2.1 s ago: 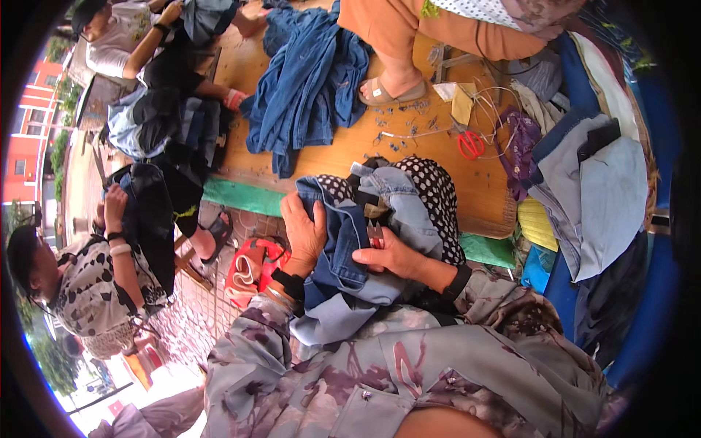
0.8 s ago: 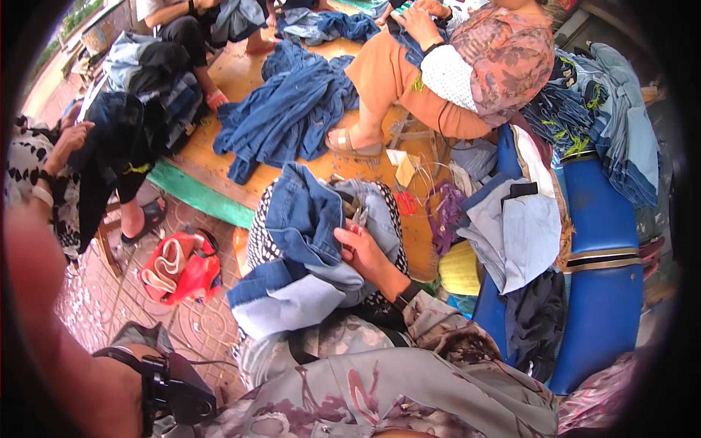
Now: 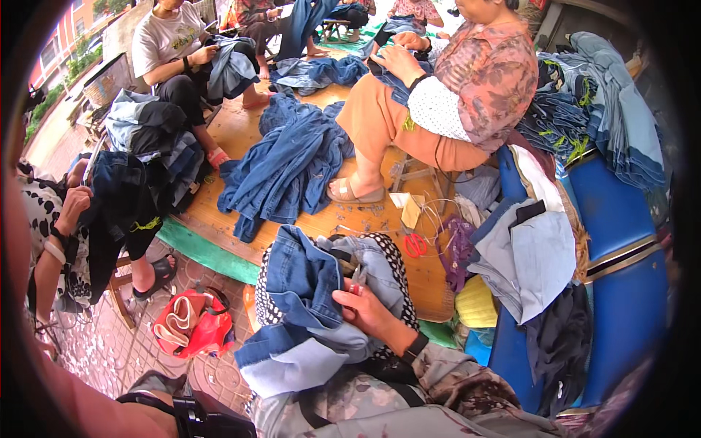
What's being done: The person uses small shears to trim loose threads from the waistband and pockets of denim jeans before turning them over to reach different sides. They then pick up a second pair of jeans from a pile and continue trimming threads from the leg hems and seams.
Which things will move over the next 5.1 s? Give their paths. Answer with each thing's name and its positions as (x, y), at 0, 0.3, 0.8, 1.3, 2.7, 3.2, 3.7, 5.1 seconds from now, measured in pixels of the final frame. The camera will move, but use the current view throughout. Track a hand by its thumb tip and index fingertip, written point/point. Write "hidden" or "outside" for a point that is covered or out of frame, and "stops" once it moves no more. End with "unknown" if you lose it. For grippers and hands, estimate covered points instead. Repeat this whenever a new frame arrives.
light blue inside-out jeans: (312, 307) (312, 307) (306, 310) (308, 306) (319, 306) (268, 168) (206, 92) (235, 149)
small red thread snips: (356, 281) (361, 283) (356, 282) (368, 288) (451, 280) (444, 280) (437, 279) hidden
right hand: (335, 293)/(332, 291) (339, 294)/(335, 291) (336, 293)/(330, 290) (349, 290)/(352, 296) (434, 276)/(430, 272) (459, 278)/(449, 273) (437, 273)/(429, 268) (433, 289)/(434, 283)

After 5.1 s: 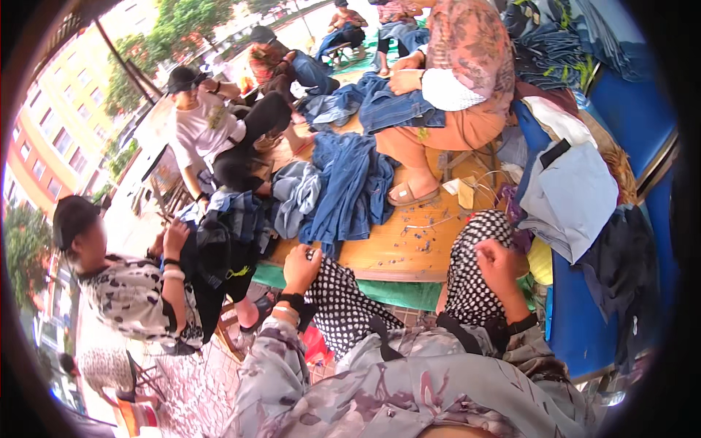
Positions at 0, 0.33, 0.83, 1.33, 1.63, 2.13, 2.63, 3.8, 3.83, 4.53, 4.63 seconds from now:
small red thread snips: hidden hidden (481, 217) (490, 221) (474, 216) (479, 217) (492, 219) (500, 218) stops
left hand: (319, 252)/(310, 250) (327, 255)/(313, 250) (332, 256)/(322, 248) (340, 254)/(332, 244) (330, 254)/(324, 245) (335, 249)/(330, 243) (348, 246)/(342, 238) (327, 253)/(319, 243) (328, 252)/(319, 242) (317, 235)/(312, 231) (324, 230)/(321, 226)
right hand: (479, 253)/(479, 249) (511, 241)/(512, 234) (485, 220)/(485, 213) (489, 222)/(488, 217) (478, 220)/(478, 212) (483, 222)/(484, 214) (492, 219)/(491, 213) stops

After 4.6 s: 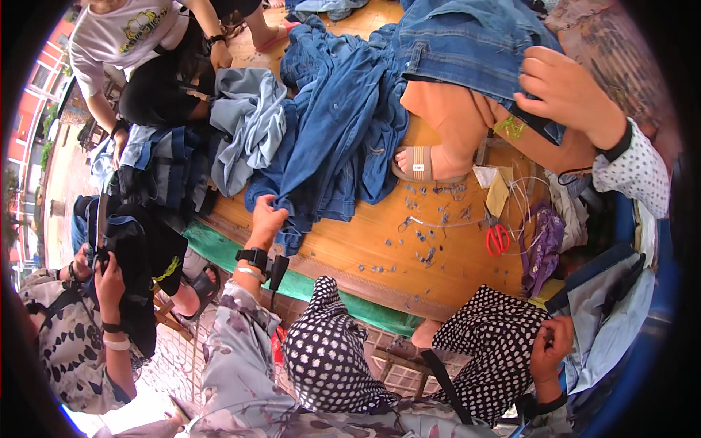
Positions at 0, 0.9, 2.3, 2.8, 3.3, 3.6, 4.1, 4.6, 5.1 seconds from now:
blue denim jeans: (331, 120) outside (436, 395) (440, 404) (420, 403) (430, 400) (456, 406) (411, 426) outside
small red thread snips: (549, 338) (544, 326) outside outside outside outside outside outside outside
left hand: (284, 209)/(279, 198) outside (423, 297)/(399, 271) (434, 348)/(415, 335) (434, 348)/(452, 333) outside outside outside outside
right hand: (546, 329)/(546, 327) (544, 322)/(547, 322) outside outside outside (523, 369)/(484, 377) (526, 430)/(540, 408) outside outside

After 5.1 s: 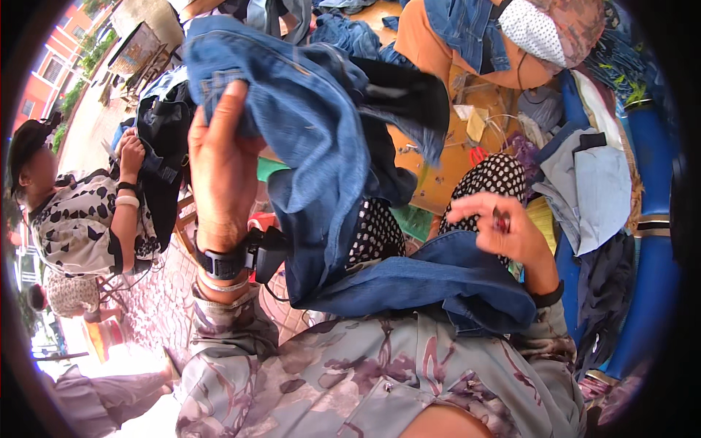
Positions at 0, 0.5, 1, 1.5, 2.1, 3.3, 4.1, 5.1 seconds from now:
blue denim jeans: (323, 164) (319, 134) (376, 20) (317, 113) (319, 121) (395, 173) (402, 184) (395, 179)
small red thread snips: (499, 221) hidden hidden hidden hidden (517, 200) (504, 229) (440, 200)
left hand: (232, 88)/(240, 77) (131, 17)/outside outside (276, 116)/(282, 104) (275, 115)/(287, 106) (312, 184)/(317, 176) (326, 229)/(318, 219) (368, 228)/(366, 220)
right hand: (472, 243)/(457, 204) (491, 247)/(483, 229) (605, 118)/(607, 116) (459, 130)/(454, 110) (398, 118)/(395, 114) (504, 196)/(499, 185) (496, 227)/(493, 216) (429, 206)/(427, 192)

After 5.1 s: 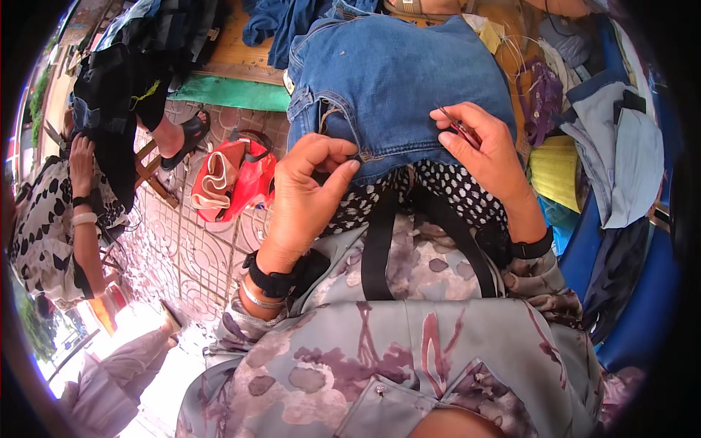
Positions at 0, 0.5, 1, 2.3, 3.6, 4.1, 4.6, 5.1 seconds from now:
blue denim jeans: (394, 93) (398, 97) (396, 99) (391, 94) (400, 89) (397, 92) (405, 88) (421, 90)
small red thread snips: (460, 129) (466, 137) (455, 125) (399, 141) (397, 136) (416, 126) (444, 126) (410, 148)
left hand: (353, 165)/(350, 153) (339, 156)/(337, 157) (350, 158)/(347, 155) (349, 154)/(343, 157) (366, 134)/(366, 140) (385, 161)/(384, 141) (380, 145)/(374, 143) (378, 145)/(372, 144)
right hand: (444, 136)/(441, 115) (448, 140)/(445, 119) (454, 137)/(449, 116) (412, 149)/(409, 140) (401, 145)/(384, 117) (403, 136)/(390, 110) (439, 136)/(438, 118) (424, 158)/(436, 147)

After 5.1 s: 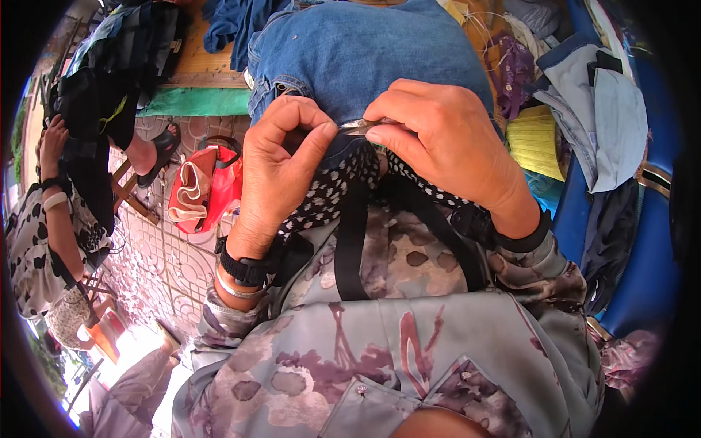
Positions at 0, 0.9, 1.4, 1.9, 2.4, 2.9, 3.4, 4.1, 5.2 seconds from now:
blue denim jeans: (367, 66) (356, 68) (354, 73) (349, 72) (351, 72) (353, 71) (353, 70) (351, 68) (291, 49)
small red thread snips: (361, 127) (392, 113) (356, 128) (347, 127) (347, 128) (346, 129) (346, 129) (364, 108) (386, 72)
left hand: (331, 130)/(324, 130) (318, 120)/(314, 124) (297, 120)/(302, 129) stops
right hand: (378, 136)/(390, 123) (390, 120)/(390, 110) (370, 144)/(366, 119) (359, 141)/(354, 120) (363, 139)/(355, 117) (363, 143)/(358, 123) (360, 142)/(355, 122) (366, 121)/(364, 97) (359, 96)/(358, 66)

